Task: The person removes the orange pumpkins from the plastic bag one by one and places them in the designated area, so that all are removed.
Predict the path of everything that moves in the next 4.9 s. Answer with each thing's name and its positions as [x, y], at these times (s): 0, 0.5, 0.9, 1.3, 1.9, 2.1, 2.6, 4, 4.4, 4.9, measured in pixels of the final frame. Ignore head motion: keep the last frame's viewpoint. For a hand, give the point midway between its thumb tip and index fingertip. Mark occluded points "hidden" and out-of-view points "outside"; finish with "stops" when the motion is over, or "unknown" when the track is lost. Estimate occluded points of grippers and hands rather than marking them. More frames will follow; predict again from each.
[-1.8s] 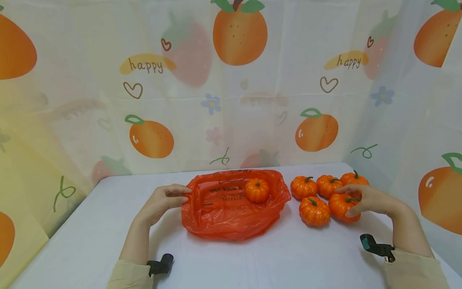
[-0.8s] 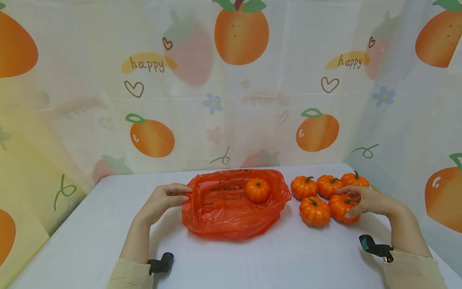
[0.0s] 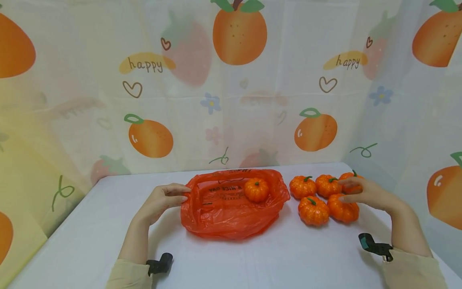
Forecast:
right hand: [330, 191] [319, 172] [300, 161] [282, 155] [256, 157] [250, 158] [243, 165] [245, 184] stops

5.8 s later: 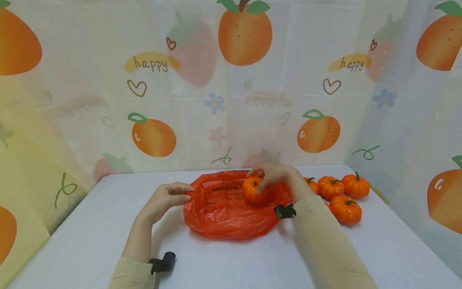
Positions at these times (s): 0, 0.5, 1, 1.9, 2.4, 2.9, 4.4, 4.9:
small orange pumpkin: [255, 189] [255, 185] [258, 181] [274, 177] [287, 176] [303, 178] [351, 186] [366, 191]
right hand: [245, 184] [245, 181] [249, 177] [264, 173] [277, 171] [293, 173] [342, 178] [356, 183]

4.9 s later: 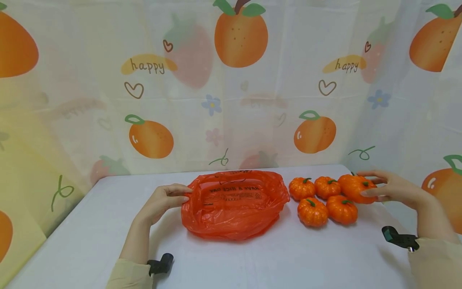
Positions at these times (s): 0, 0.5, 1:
small orange pumpkin: [362, 190] [368, 198] hidden
right hand: [352, 183] [359, 190] unknown

